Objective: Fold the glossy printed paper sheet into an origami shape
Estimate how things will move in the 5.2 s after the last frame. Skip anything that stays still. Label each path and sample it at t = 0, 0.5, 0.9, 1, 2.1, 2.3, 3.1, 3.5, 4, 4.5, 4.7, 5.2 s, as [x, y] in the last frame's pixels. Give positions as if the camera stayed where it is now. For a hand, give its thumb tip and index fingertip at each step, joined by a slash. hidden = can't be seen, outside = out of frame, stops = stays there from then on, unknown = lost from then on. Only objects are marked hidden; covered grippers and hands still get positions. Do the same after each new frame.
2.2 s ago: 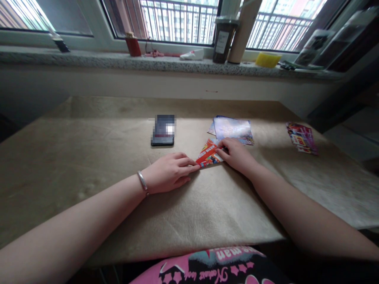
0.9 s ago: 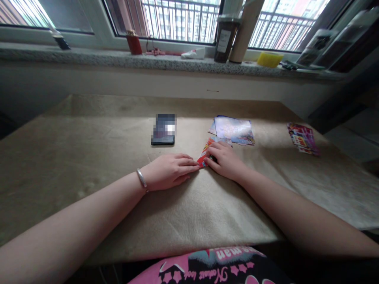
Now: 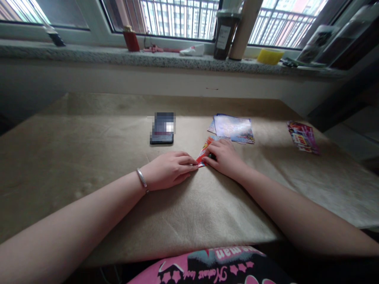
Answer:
left hand: [192, 172]/[203, 169] [190, 174]/[196, 173] [187, 173]/[192, 176] [187, 173]/[192, 175] [190, 173]/[197, 173] [188, 172]/[196, 173] [186, 170]/[192, 168] [189, 170]/[192, 169] [187, 171]/[193, 173] [184, 170]/[188, 172] [189, 172]/[195, 168] [188, 171]/[194, 169]
right hand: [202, 158]/[207, 158] [202, 159]/[207, 159] [202, 159]/[207, 159] [202, 159]/[207, 159] [202, 159]/[204, 158] [200, 165]/[200, 163] [200, 166]/[195, 168] stops

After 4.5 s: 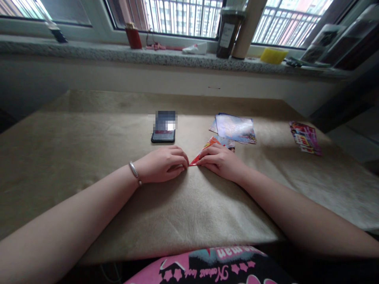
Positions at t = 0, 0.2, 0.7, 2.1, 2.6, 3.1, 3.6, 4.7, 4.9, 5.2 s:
left hand: [185, 168]/[188, 170] [189, 170]/[196, 167] [189, 169]/[195, 167] [187, 169]/[195, 167] [187, 170]/[195, 167] [185, 167]/[194, 165] [185, 168]/[196, 166] [188, 171]/[199, 162] [187, 172]/[196, 162] [184, 168]/[193, 161]
right hand: [201, 164]/[196, 166] [200, 163]/[195, 166] [200, 163]/[196, 166] [202, 164]/[197, 166] [207, 163]/[205, 165] [202, 165]/[197, 166] [203, 164]/[200, 165] [209, 161]/[206, 163] [212, 161]/[210, 164] [207, 160]/[205, 162]

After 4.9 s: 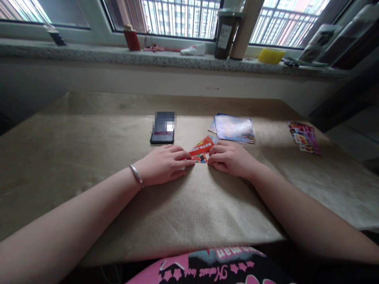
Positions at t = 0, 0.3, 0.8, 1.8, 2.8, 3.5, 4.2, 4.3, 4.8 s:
colorful glossy printed origami sheet: [203, 150] [201, 148] [201, 149] [203, 149] [201, 150] [201, 149] [199, 159] [200, 159] [197, 156]
left hand: [186, 173]/[196, 163] [184, 169]/[192, 162] [183, 167]/[193, 161] [180, 166]/[192, 161] [176, 162]/[174, 165] [179, 161]/[176, 163] [188, 167]/[197, 162] [188, 168]/[198, 161] [190, 172]/[192, 162]
right hand: [211, 162]/[209, 165] [206, 161]/[204, 162] [212, 160]/[211, 164] [224, 160]/[221, 165] [218, 160]/[218, 160] [215, 155]/[211, 148] [213, 149]/[205, 147] [213, 150]/[205, 149] [218, 144]/[213, 153]

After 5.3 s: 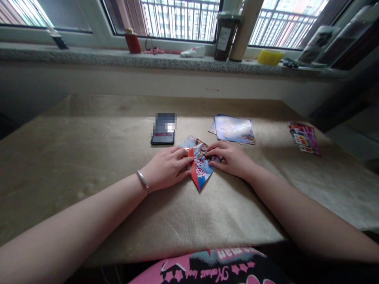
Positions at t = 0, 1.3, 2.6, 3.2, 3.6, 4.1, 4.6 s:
colorful glossy printed origami sheet: [199, 161] [202, 161] [201, 158] [200, 150] stops
left hand: [192, 173]/[195, 161] [185, 159]/[187, 157] [178, 160]/[177, 160] [175, 158]/[174, 161] [180, 153]/[172, 157] [176, 154]/[168, 158] [176, 154]/[175, 151]
right hand: [210, 163]/[205, 157] [212, 170]/[205, 153] [226, 159]/[219, 162] [227, 159]/[224, 161] [210, 154]/[221, 158] [221, 155]/[222, 155] [221, 156]/[223, 157]

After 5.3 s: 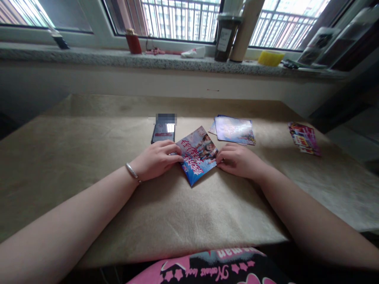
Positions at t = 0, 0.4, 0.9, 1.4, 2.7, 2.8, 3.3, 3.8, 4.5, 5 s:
colorful glossy printed origami sheet: [197, 155] [197, 155] [196, 155] [194, 149] stops
left hand: [179, 160]/[184, 162] [184, 170]/[189, 165] [183, 172]/[190, 166] [184, 173]/[184, 169] [186, 161]/[180, 163] [185, 161]/[181, 162] [186, 163]/[186, 161] [186, 168]/[183, 161] [185, 164]/[183, 161] [186, 164]/[183, 160]
right hand: [220, 164]/[217, 166] [217, 167]/[211, 167] [211, 169]/[209, 171] [212, 163]/[207, 165] [207, 165]/[201, 164] [207, 165]/[201, 164] [207, 163]/[202, 163] [206, 163]/[201, 162] stops

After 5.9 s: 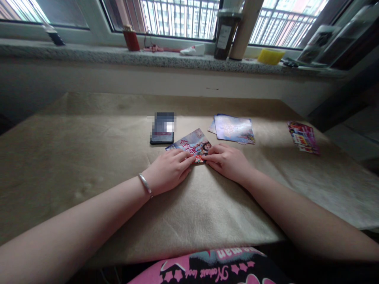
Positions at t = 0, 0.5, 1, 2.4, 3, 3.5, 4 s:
left hand: [193, 168]/[196, 160] [192, 172]/[195, 159] [193, 173]/[196, 158] [196, 177]/[199, 158] [198, 183]/[202, 160] stops
right hand: [206, 162]/[201, 160] [212, 161]/[211, 161] [212, 161]/[211, 162] [213, 160]/[210, 162] [214, 161]/[212, 162] [209, 163]/[203, 165] [208, 164]/[201, 165]

